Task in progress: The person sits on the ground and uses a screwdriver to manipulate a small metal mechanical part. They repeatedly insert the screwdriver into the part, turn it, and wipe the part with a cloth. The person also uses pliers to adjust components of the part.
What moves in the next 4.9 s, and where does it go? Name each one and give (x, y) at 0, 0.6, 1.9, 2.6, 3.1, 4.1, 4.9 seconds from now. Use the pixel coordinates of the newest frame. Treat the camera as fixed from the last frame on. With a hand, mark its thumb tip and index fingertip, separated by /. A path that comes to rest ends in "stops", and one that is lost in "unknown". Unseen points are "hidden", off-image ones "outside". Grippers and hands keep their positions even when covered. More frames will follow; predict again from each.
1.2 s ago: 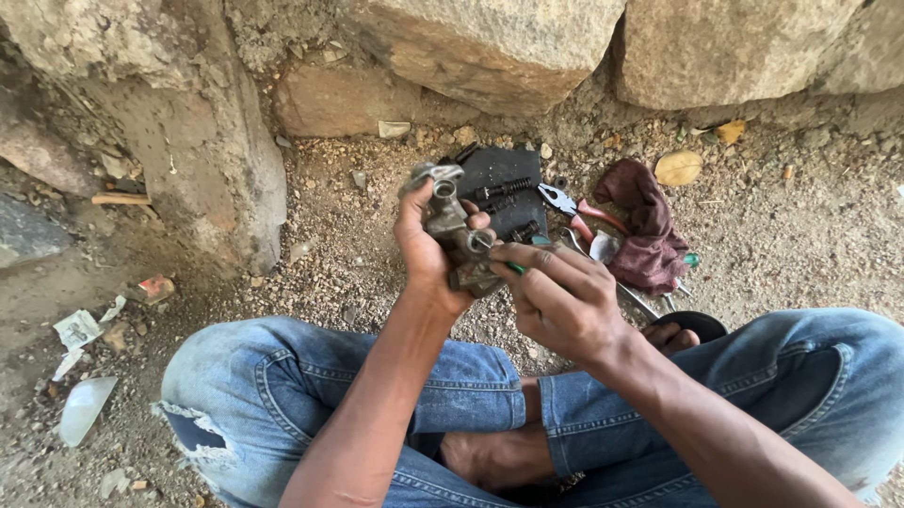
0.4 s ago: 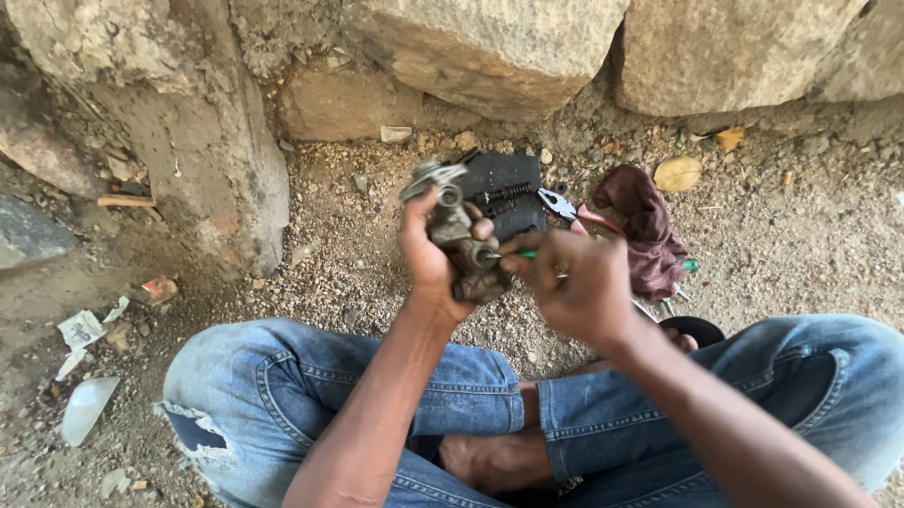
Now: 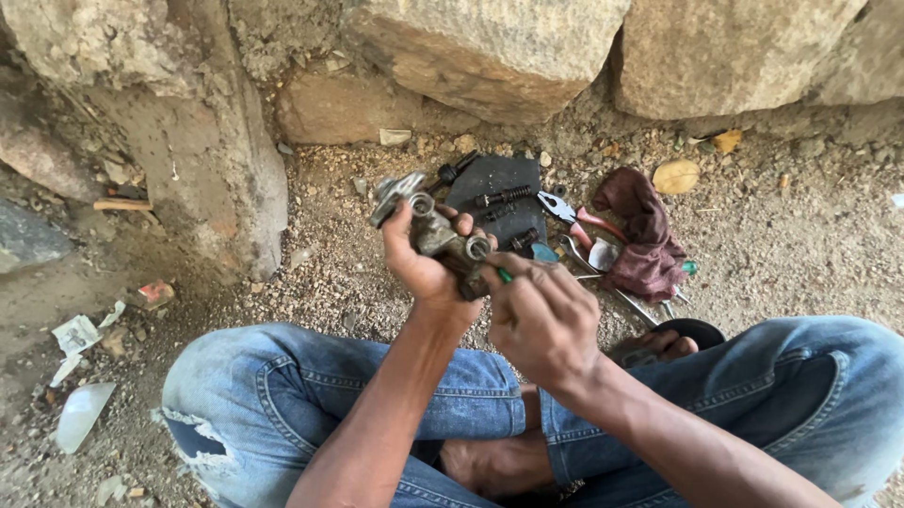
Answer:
metal brake master cylinder: (439, 237) (473, 233) (450, 234) (457, 235) (456, 233) (456, 221) (452, 230)
green-handled screwdriver: (501, 272) hidden (494, 259) (510, 263) (504, 251) (513, 251) (515, 272)
left hand: (401, 205)/(444, 209) (487, 201)/(491, 202) (462, 193)/(460, 205) (464, 189)/(468, 206) (468, 189)/(471, 214) (468, 183)/(464, 173) (458, 208)/(458, 195)
right hand: (496, 271)/(512, 298) (527, 264)/(519, 267) (516, 265)/(516, 276) (518, 252)/(520, 264) (528, 261)/(530, 267) (497, 255)/(498, 240) (500, 275)/(503, 270)

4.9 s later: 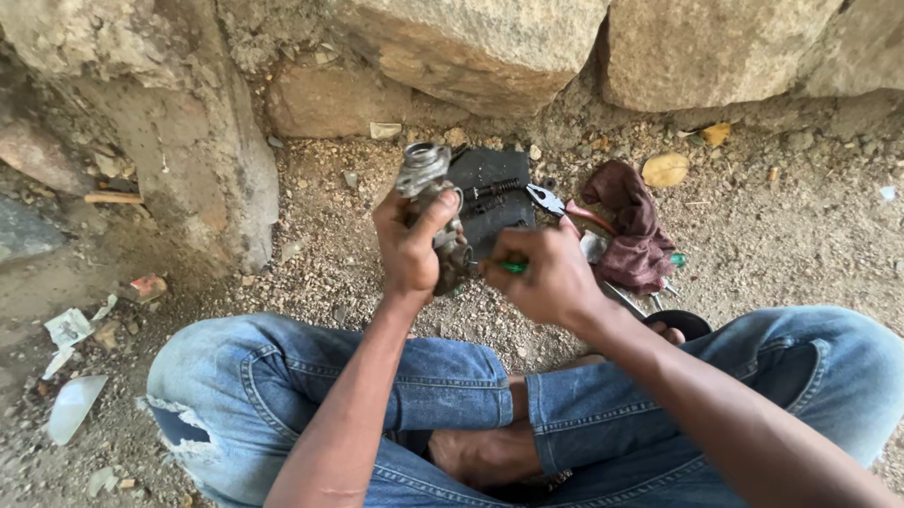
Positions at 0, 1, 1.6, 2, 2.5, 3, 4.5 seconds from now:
green-handled screwdriver: (506, 265) (507, 258) (501, 258) (507, 253) (506, 257) (509, 247) (503, 267)
left hand: (448, 201)/(448, 189) (446, 201)/(449, 199) (429, 188)/(437, 188) (432, 186)/(440, 188) (441, 199)/(448, 196) (445, 198)/(448, 196) (453, 199)/(452, 193)
right hand: (490, 269)/(493, 263) (495, 261)/(497, 256) (490, 264)/(497, 263) (495, 251)/(498, 251) (492, 261)/(497, 255) (495, 250)/(498, 247) (485, 264)/(490, 262)

